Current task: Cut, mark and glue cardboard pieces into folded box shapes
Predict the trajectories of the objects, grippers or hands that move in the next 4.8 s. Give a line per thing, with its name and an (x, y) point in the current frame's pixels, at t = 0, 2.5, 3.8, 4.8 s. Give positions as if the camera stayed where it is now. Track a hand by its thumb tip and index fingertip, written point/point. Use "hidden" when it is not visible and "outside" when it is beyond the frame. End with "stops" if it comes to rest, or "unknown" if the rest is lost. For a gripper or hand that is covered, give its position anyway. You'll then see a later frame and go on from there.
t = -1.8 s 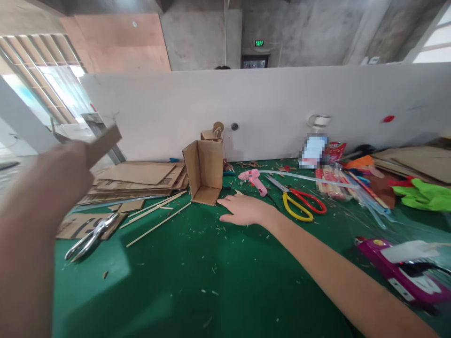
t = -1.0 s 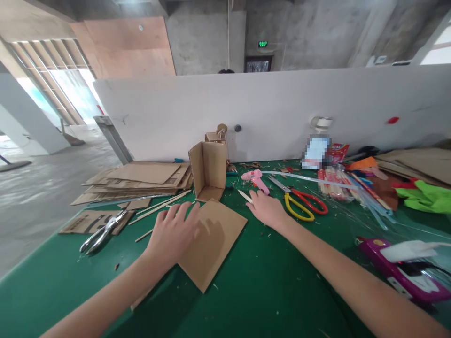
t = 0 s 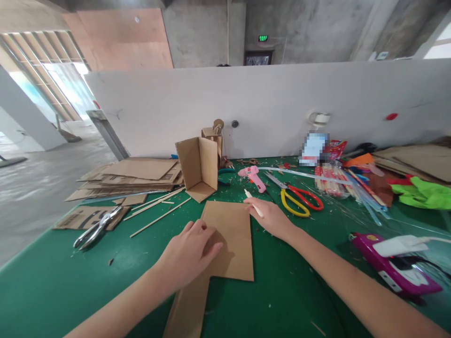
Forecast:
L-shaped cardboard sheet: (221, 252) (232, 244) stops
white marker pen: (254, 204) (249, 202) (249, 199) (247, 185)
printed cardboard strip: (85, 218) (167, 218) (218, 237) (219, 223)
left hand: (219, 241)/(216, 237) (156, 215)/(156, 217) (221, 240)/(230, 213) (213, 245)/(228, 231)
right hand: (248, 208)/(244, 205) (245, 213)/(238, 205) (244, 212)/(239, 208) (243, 193)/(242, 198)

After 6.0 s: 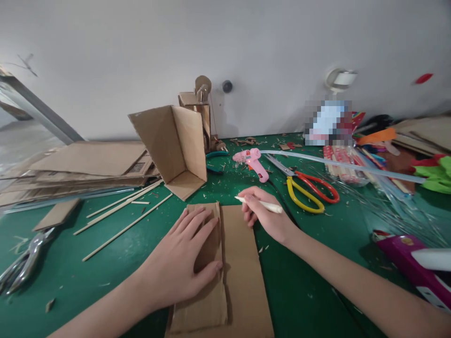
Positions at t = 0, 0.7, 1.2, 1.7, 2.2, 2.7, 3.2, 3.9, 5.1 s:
L-shaped cardboard sheet: (235, 280) (235, 280) (227, 273) (222, 274) (189, 283) (195, 244) (194, 240) (196, 247) (204, 263)
white marker pen: (261, 204) (247, 199) (241, 208) (237, 213) (225, 227) (221, 203) (218, 212) (203, 213) (203, 216)
printed cardboard strip: (202, 268) (204, 267) (193, 271) (192, 272) (142, 285) (151, 263) (148, 260) (151, 266) (178, 228)
left hand: (216, 260)/(219, 221) (217, 268)/(218, 224) (209, 267)/(211, 232) (211, 269)/(210, 229) (191, 228)/(176, 212) (180, 213)/(175, 195) (181, 214)/(177, 195) (181, 215)/(177, 199) (158, 193)/(159, 192)
right hand: (243, 196)/(239, 201) (229, 192)/(231, 198) (231, 217)/(228, 203) (226, 221)/(219, 207) (208, 239)/(207, 213) (210, 208)/(212, 194) (210, 215)/(213, 207) (199, 214)/(195, 210) (197, 217)/(196, 213)

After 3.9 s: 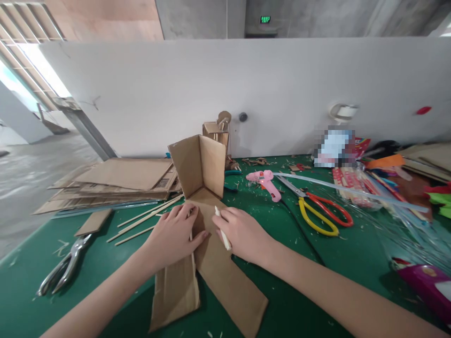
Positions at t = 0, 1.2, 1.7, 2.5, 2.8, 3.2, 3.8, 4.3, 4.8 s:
L-shaped cardboard sheet: (218, 261) (225, 279) (226, 280) (226, 280) (227, 288) (250, 295) (264, 313) stops
white marker pen: (223, 229) (222, 232) (227, 231) (228, 231) (231, 235) (275, 251) (251, 229) (247, 231) (258, 263)
printed cardboard strip: (176, 277) (197, 242) (201, 243) (200, 247) (200, 248) (217, 298) (228, 308) (228, 311) (228, 315)
left hand: (203, 229)/(198, 215) (182, 208)/(181, 206) (184, 207)/(181, 208) unknown
right hand: (220, 230)/(215, 226) (218, 233)/(216, 229) (223, 233)/(220, 231) (223, 232)/(218, 231) (224, 234)/(214, 233) (254, 244)/(245, 238) (234, 223)/(239, 233) (231, 230)/(233, 236) (238, 259)/(243, 266)

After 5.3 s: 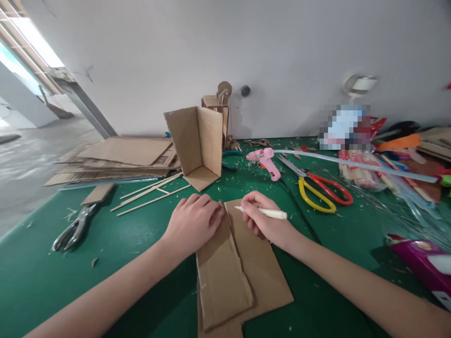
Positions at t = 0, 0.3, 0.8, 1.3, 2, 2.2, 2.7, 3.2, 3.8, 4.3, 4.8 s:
white marker pen: (264, 212) (267, 202) (275, 188) (279, 187) (255, 208) (254, 214) (289, 178) (268, 229) (266, 227) (257, 193) (248, 205)
printed cardboard strip: (222, 269) (229, 262) (257, 284) (255, 241) (252, 238) (250, 236) (244, 215) (246, 235) (236, 221) (235, 218) (232, 217)
left hand: (219, 210)/(214, 214) (206, 245)/(197, 227) (240, 295)/(250, 268) (248, 267)/(253, 245) (251, 268)/(250, 243) (246, 263)/(246, 241) (225, 221)/(224, 219) (245, 256)/(241, 237) (243, 259)/(239, 236) stops
right hand: (241, 202)/(243, 209) (250, 190)/(247, 199) (265, 172)/(259, 184) (256, 175)/(255, 184) (232, 207)/(240, 216) (234, 209)/(232, 213) (265, 180)/(252, 177) (251, 224)/(244, 221) (252, 219)/(245, 214) (234, 196)/(242, 205) (229, 208)/(242, 210)

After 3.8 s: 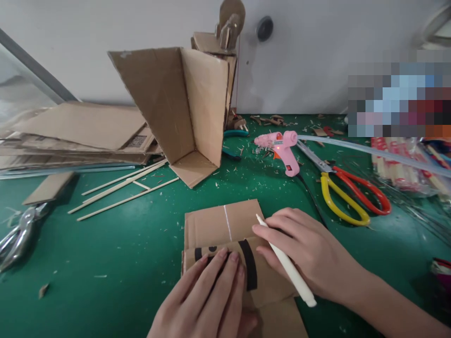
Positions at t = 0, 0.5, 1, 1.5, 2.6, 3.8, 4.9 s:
white marker pen: (285, 261) (281, 215) (266, 230) (298, 218) (267, 222) (303, 267) (306, 241)
printed cardboard strip: (247, 272) (244, 267) (239, 264) (242, 266) (246, 280) (110, 223) (169, 307)
right hand: (264, 242)/(254, 233) (241, 215)/(252, 229) (231, 229)/(252, 235) (264, 222)/(286, 229) (263, 224)/(280, 233) (279, 276)/(263, 275) (298, 242)/(278, 234)

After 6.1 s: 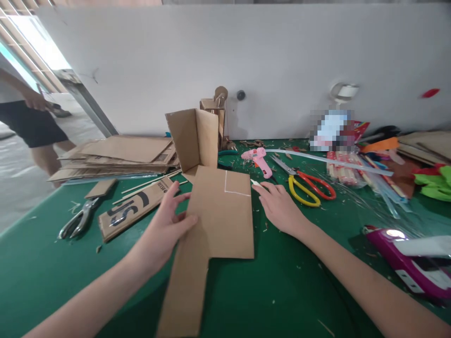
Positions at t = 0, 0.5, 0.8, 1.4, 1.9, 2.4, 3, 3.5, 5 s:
L-shaped cardboard sheet: (211, 230) (155, 209) (175, 193) (169, 178) (166, 169) (161, 161) (164, 158) (166, 158) (170, 161)
white marker pen: (256, 185) (249, 180) stops
red and yellow scissors: (303, 183) (299, 180) (299, 179) (318, 215) (284, 214) (260, 201) (255, 194) (253, 195) (258, 198)
left hand: (195, 210)/(180, 182) (142, 178)/(148, 169) (165, 159)/(177, 158) (159, 151)/(168, 147) (150, 146)/(156, 144) (145, 141)/(153, 140) (146, 140)/(154, 140) (147, 141)/(157, 140) (154, 144)/(164, 138)
right hand: (262, 196)/(253, 186) (310, 192)/(307, 195) (308, 192)/(310, 189) (325, 230)/(340, 233) (266, 231)/(279, 230) (248, 218)/(254, 208) (245, 210)/(248, 202) (243, 210)/(250, 202) (245, 206)/(258, 205)

